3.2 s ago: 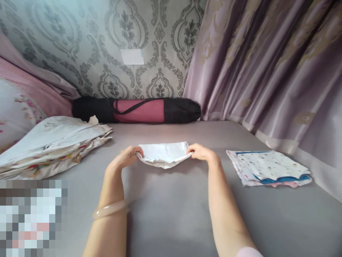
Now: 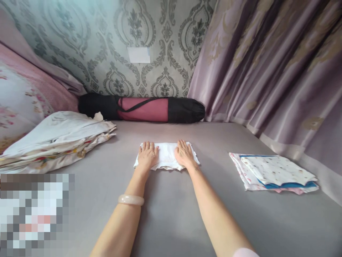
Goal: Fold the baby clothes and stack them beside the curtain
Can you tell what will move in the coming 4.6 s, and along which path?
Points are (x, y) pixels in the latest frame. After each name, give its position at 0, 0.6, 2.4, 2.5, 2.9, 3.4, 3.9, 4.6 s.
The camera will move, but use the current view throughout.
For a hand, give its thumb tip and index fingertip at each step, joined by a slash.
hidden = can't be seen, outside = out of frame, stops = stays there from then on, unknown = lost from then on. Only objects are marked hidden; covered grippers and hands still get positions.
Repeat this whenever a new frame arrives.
folded white baby garment: (167, 156) (166, 158) outside outside outside (315, 177) (297, 174) (259, 182)
left hand: (157, 147)/(152, 142) (151, 148)/(145, 143) (210, 150)/(205, 142) (239, 155)/(229, 145) (267, 168)/(254, 154) (259, 174)/(250, 161) (260, 177)/(252, 165) (171, 164)/(170, 158)
right hand: (178, 147)/(179, 141) (183, 148)/(186, 141) (246, 163)/(241, 159) (281, 166)/(277, 162) unknown

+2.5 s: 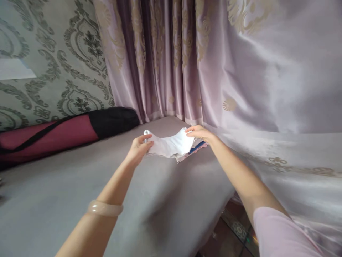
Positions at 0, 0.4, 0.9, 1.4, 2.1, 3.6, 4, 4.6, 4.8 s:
folded white baby garment: (169, 145) (195, 126) (190, 132) (183, 135) (108, 172) stops
left hand: (155, 141)/(152, 136) (181, 140)/(175, 134) (183, 147)/(177, 140) (183, 148)/(179, 142) (109, 180)/(108, 174) unknown

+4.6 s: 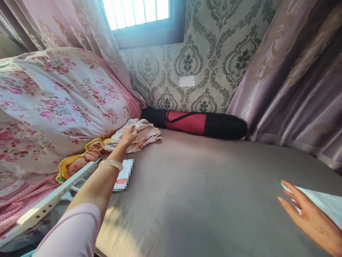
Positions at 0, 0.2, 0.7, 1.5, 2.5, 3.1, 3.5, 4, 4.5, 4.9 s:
pale pink long-sleeved baby shirt: (135, 128) (139, 130) (153, 139) (183, 150) (199, 166) (199, 180) (199, 180) (199, 177) stops
left hand: (136, 130)/(137, 127) (142, 132)/(143, 128) (161, 138)/(165, 136) (192, 161)/(189, 144) (164, 137)/(167, 137) (182, 157)/(182, 158) (193, 167)/(194, 167) (184, 159)/(189, 160) (186, 158)/(184, 162) (186, 164)/(182, 161)
right hand: (280, 199)/(283, 179) (247, 184)/(242, 175) (191, 161)/(185, 154) (197, 150)/(198, 152) (228, 161)/(228, 153) (215, 167)/(212, 166) (217, 166)/(212, 165) (215, 166)/(210, 162) (214, 164)/(213, 166) (216, 162)/(217, 167)

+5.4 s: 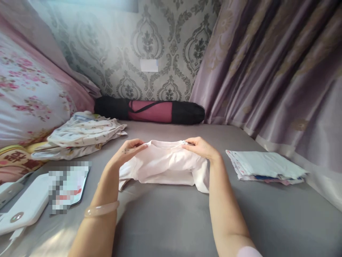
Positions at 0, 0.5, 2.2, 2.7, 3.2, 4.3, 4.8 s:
pale pink long-sleeved baby shirt: (166, 163) (176, 145) (178, 117) (181, 133) (180, 126) (176, 121) (174, 141)
left hand: (147, 146)/(146, 149) (156, 119)/(154, 118) (152, 84)/(144, 81) (158, 97)/(154, 100) unknown
right hand: (183, 146)/(183, 149) (203, 123)/(201, 122) (207, 108)/(206, 107) (211, 115)/(211, 114) (215, 115)/(209, 116) (208, 97)/(204, 97) (225, 110)/(222, 100)

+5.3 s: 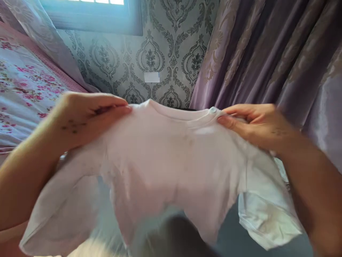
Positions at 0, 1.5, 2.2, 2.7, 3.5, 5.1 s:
pale pink long-sleeved baby shirt: (171, 168) (169, 173) (170, 175) (169, 170) (168, 166) (170, 169)
right hand: (218, 122)/(215, 120) (183, 143)/(184, 144) (180, 142)/(180, 142) (186, 146)/(183, 141) (213, 176)/(215, 172) (196, 150)/(193, 147)

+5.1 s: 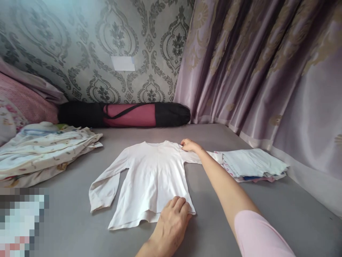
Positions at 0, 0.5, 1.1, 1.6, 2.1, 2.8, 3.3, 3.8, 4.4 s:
left hand: (186, 214)/(191, 214) (185, 212)/(189, 213) (185, 213)/(189, 214) (183, 211)/(187, 199) (181, 212)/(189, 205) (181, 212)/(189, 207) (181, 211)/(192, 203) (183, 212)/(194, 203) (183, 194)/(185, 195)
right hand: (184, 150)/(180, 146) (182, 145)/(182, 144) (207, 153)/(210, 155) (201, 149)/(198, 149) (183, 157)/(186, 150) (199, 159)/(202, 152) (175, 151)/(177, 145) (192, 157)/(194, 150) (185, 163)/(181, 160)

